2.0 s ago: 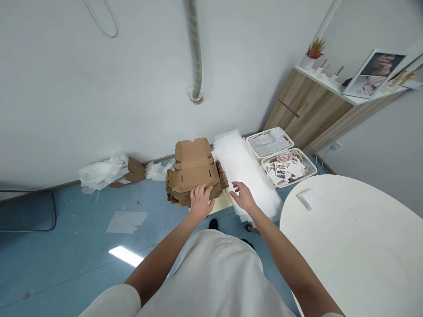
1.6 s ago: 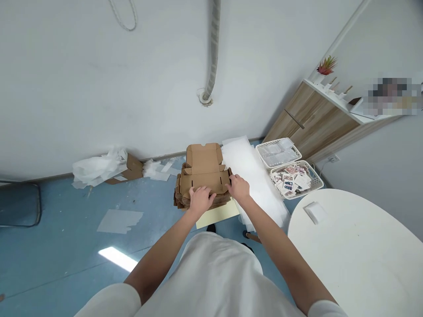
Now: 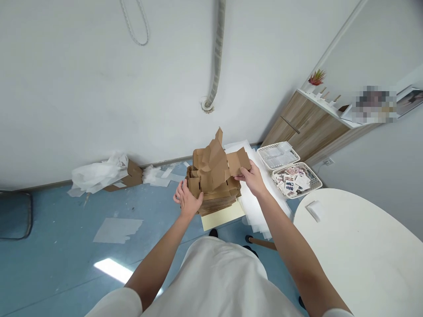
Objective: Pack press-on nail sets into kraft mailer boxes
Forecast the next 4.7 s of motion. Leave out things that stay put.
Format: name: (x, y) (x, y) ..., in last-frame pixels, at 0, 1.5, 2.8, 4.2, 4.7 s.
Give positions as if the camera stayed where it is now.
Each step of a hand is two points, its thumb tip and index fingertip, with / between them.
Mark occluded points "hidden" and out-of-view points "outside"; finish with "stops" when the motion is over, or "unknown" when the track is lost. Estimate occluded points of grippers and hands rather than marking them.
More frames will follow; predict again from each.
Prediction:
kraft mailer box: (217, 167) (370, 287) (351, 281) stops
left hand: (201, 193)/(187, 180) (337, 259)/(337, 243) (320, 270)/(321, 276) (323, 275)/(353, 274) (321, 274)/(353, 277)
right hand: (241, 168)/(241, 161) outside (370, 303)/(370, 293) (361, 313)/(366, 294) (338, 309)/(360, 287)

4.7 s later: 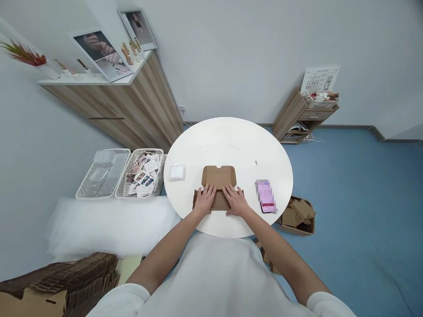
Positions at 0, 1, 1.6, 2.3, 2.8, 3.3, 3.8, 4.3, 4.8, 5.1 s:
left hand: (210, 211)/(218, 188) (205, 207)/(202, 197) (202, 204)/(203, 203) (202, 205)/(202, 203) (207, 207)/(201, 194) (209, 217)/(208, 190) (212, 219)/(209, 191) (215, 220)/(211, 191) (215, 210)/(210, 190) (212, 211)/(210, 190)

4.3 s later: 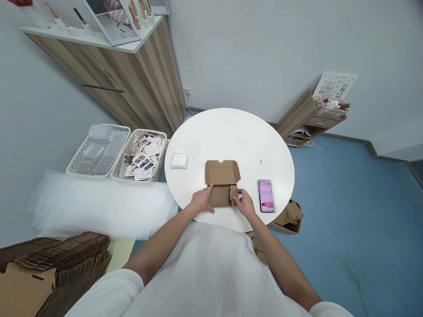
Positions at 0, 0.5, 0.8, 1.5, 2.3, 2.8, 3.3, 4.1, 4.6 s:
kraft mailer box: (222, 185) (223, 186) (224, 186) (232, 184) stops
white foam-wrapped nail case: (180, 160) (180, 160) (180, 160) (180, 160) (180, 160) (181, 164) (193, 172) (230, 193) (229, 191)
left hand: (215, 213)/(213, 184) (216, 204)/(213, 184) (213, 204)/(213, 183) (222, 205)/(216, 187) (174, 167)/(168, 163) (174, 169)/(175, 163) (186, 178)/(185, 169) (224, 203)/(226, 193) (223, 198)/(226, 192)
right hand: (235, 198)/(237, 190) (238, 199)/(238, 195) (239, 199)/(239, 196) (240, 198)/(244, 193) (192, 178)/(195, 172) (186, 169)/(188, 167) (199, 179)/(202, 177) (237, 200)/(235, 195) (245, 196)/(242, 190)

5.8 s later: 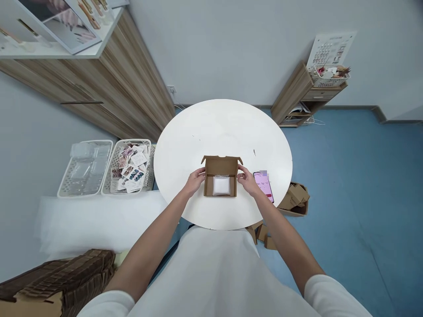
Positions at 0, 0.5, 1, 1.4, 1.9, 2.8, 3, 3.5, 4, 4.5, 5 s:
kraft mailer box: (221, 175) (222, 186) (221, 193) (220, 195) (225, 195) (223, 186) stops
left hand: (207, 177)/(209, 168) (203, 182)/(207, 177) (209, 196)/(207, 189) (208, 206)/(204, 196) (212, 202)/(213, 199) (210, 190)/(209, 188) (210, 190)/(209, 189) (211, 189)/(209, 187) (211, 189)/(209, 181) (209, 180)/(210, 188) (210, 187)/(207, 183)
right hand: (239, 180)/(237, 165) (244, 192)/(238, 176) (247, 200)/(236, 188) (235, 206)/(237, 194) (241, 197)/(240, 196) (240, 183)/(239, 186) (240, 182)/(238, 181) (240, 183)/(239, 186) (239, 184)/(238, 184) (239, 185)/(237, 178) (240, 185)/(237, 179)

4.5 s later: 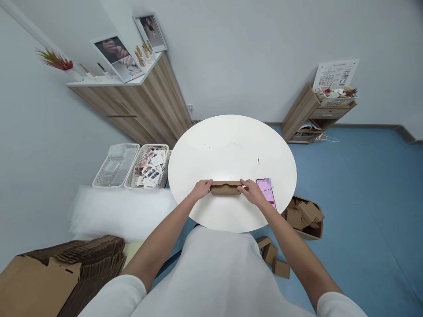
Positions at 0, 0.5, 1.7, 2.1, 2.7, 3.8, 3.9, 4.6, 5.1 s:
kraft mailer box: (225, 188) (225, 192) (225, 203) (231, 200) (228, 196) (332, 230) (324, 244) stops
left hand: (213, 180)/(214, 188) (214, 187)/(212, 185) (221, 200)/(214, 195) (220, 200)/(215, 191) (221, 200)/(216, 191) (350, 242)/(344, 224) (330, 235)/(323, 220) (231, 210)/(228, 205) (188, 216)/(189, 212)
right hand: (240, 187)/(239, 182) (242, 188)/(240, 183) (236, 199)/(243, 194) (238, 202)/(244, 196) (238, 208)/(239, 200) (362, 260)/(392, 265) (348, 254)/(367, 251) (257, 219)/(252, 213) (210, 221)/(210, 218)

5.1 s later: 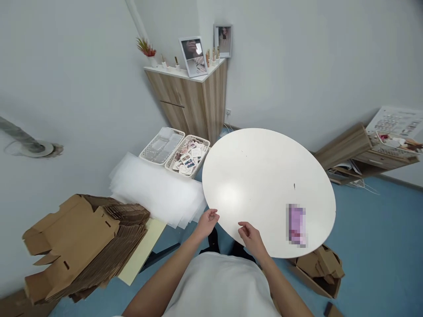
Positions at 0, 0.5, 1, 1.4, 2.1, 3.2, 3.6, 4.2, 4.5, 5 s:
card of dark blue press-on nails: (188, 164) (188, 164) (188, 164) (189, 166) (191, 168) (188, 170) (198, 177) (249, 206) (258, 207) (256, 210)
left hand: (219, 217)/(218, 213) (205, 216)/(203, 213) (185, 189)/(185, 187) (183, 173)/(182, 164) (185, 170)/(187, 161) (178, 165)/(180, 164) (190, 173)/(190, 174) (243, 206)/(241, 209) (253, 212)/(251, 214) (249, 214)/(252, 194)
right hand: (241, 230)/(238, 227) (225, 214)/(222, 211) (202, 190)/(200, 188) (193, 170)/(190, 164) (192, 168)/(192, 166) (188, 167)/(189, 164) (201, 172)/(202, 169) (266, 206)/(260, 204) (269, 216)/(266, 214) (270, 210)/(263, 208)

